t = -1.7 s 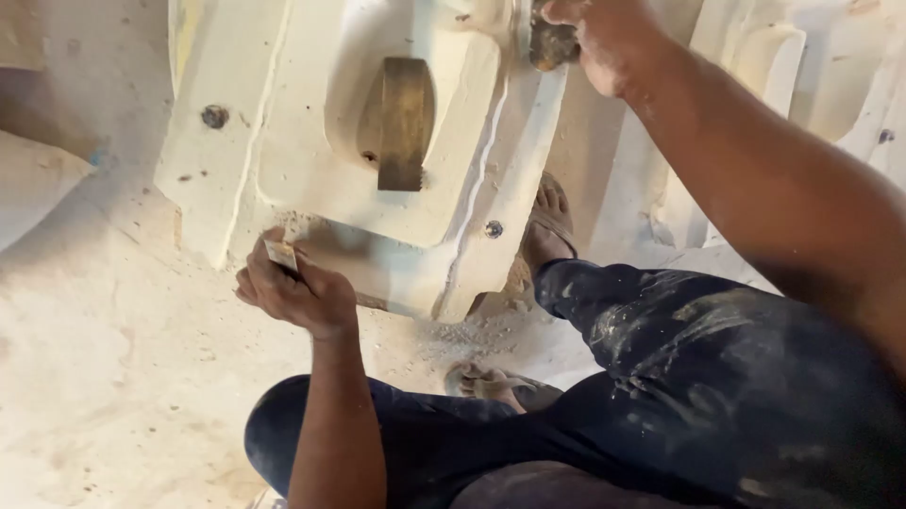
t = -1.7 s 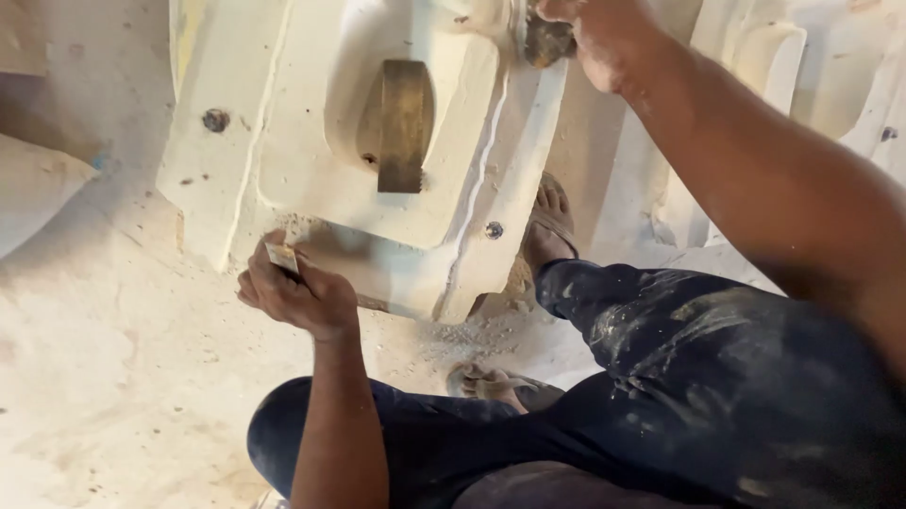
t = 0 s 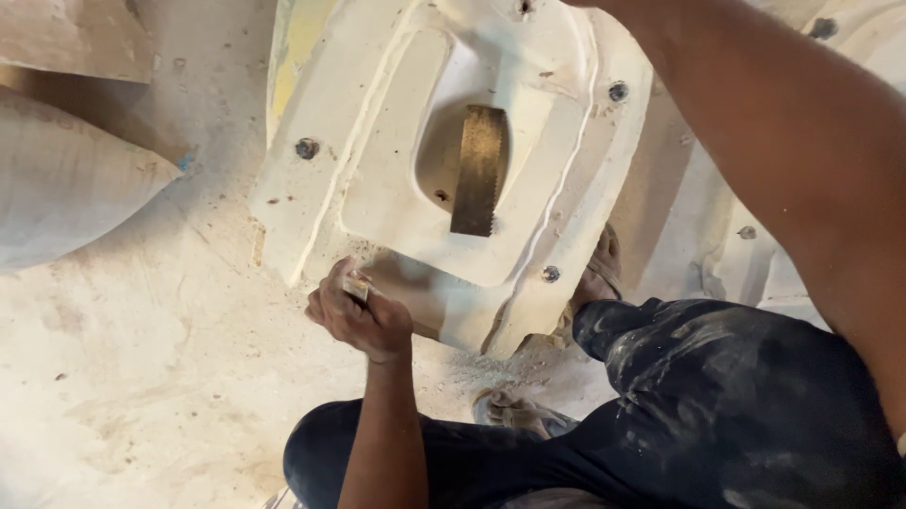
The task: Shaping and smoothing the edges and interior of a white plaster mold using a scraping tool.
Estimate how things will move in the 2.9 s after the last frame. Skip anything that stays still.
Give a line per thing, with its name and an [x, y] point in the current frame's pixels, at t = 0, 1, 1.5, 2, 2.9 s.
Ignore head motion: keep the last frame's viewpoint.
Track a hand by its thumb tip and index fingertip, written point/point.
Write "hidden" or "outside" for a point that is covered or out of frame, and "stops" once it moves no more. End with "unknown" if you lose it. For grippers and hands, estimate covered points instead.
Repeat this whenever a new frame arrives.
left hand: [352, 279]/[349, 260] [367, 290]/[353, 261] stops

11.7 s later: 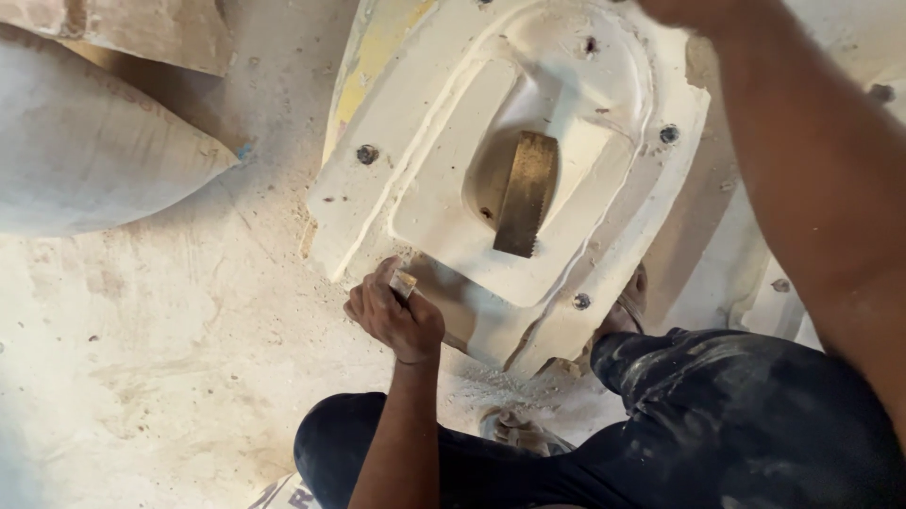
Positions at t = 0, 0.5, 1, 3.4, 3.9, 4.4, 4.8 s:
oval metal scraper: hidden hidden hidden hidden [574, 40] [572, 39] [552, 11]

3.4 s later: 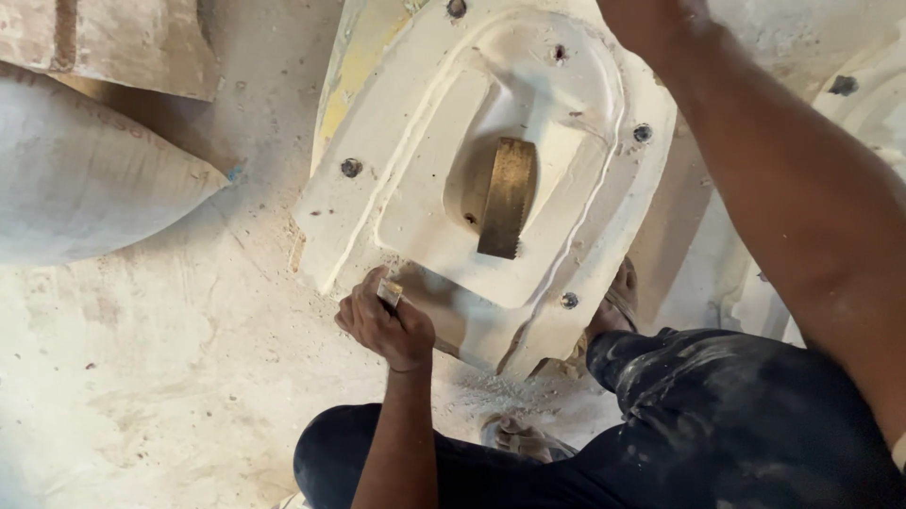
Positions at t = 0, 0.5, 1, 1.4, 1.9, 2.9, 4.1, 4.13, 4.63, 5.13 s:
oval metal scraper: hidden [545, 54] [543, 53] [522, 27] [554, 16] [568, 54] [487, 60] [489, 52] [422, 199] [481, 53]

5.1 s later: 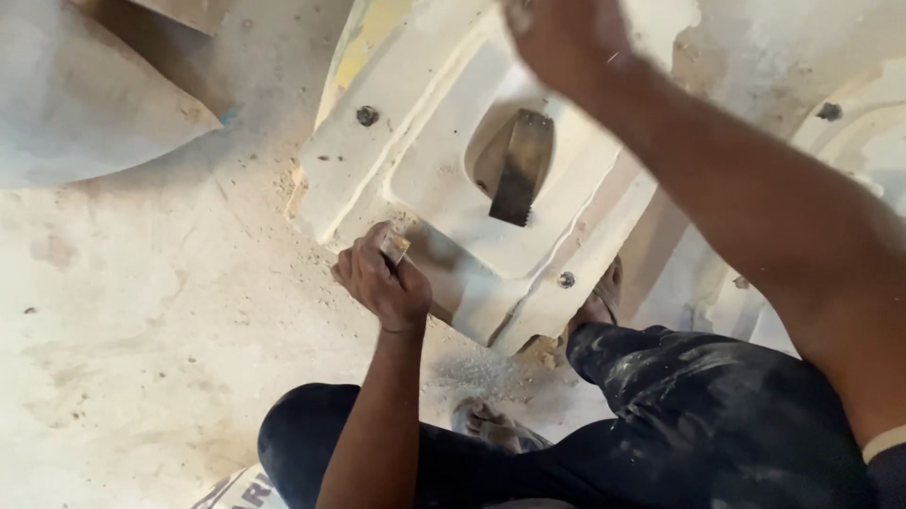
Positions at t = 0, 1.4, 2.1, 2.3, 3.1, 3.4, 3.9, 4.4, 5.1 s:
oval metal scraper: [518, 14] [466, 274] [622, 94] [626, 112] [614, 107] [608, 118] [605, 115] [602, 111] [611, 117]
narrow flat chisel tool: [394, 247] [373, 262] stops
left hand: [395, 252]/[388, 225] [375, 255]/[364, 232] [370, 257]/[363, 239] [368, 253]/[364, 239] [375, 259]/[366, 236] [374, 254]/[367, 235] [373, 251]/[367, 234] stops
right hand: [515, 1]/outside [485, 256]/[472, 256] [627, 111]/[640, 90] [636, 122]/[637, 113] [625, 116]/[630, 97] [629, 139]/[622, 126] [556, 230]/[541, 217] [599, 148]/[586, 136] [618, 136]/[620, 120]

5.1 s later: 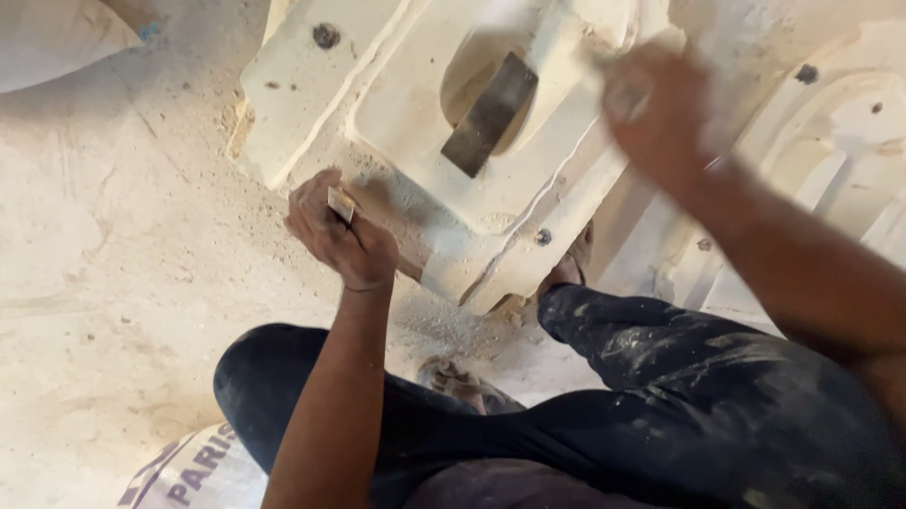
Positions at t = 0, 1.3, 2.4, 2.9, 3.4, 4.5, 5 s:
oval metal scraper: [606, 64] [510, 196] hidden [400, 139] [441, 79] outside [626, 2]
serrated rectangular metal blade: [490, 115] [490, 115] hidden [546, 17] [546, 17] hidden hidden
right hand: [611, 85]/[614, 68] [518, 192]/[496, 168] unknown

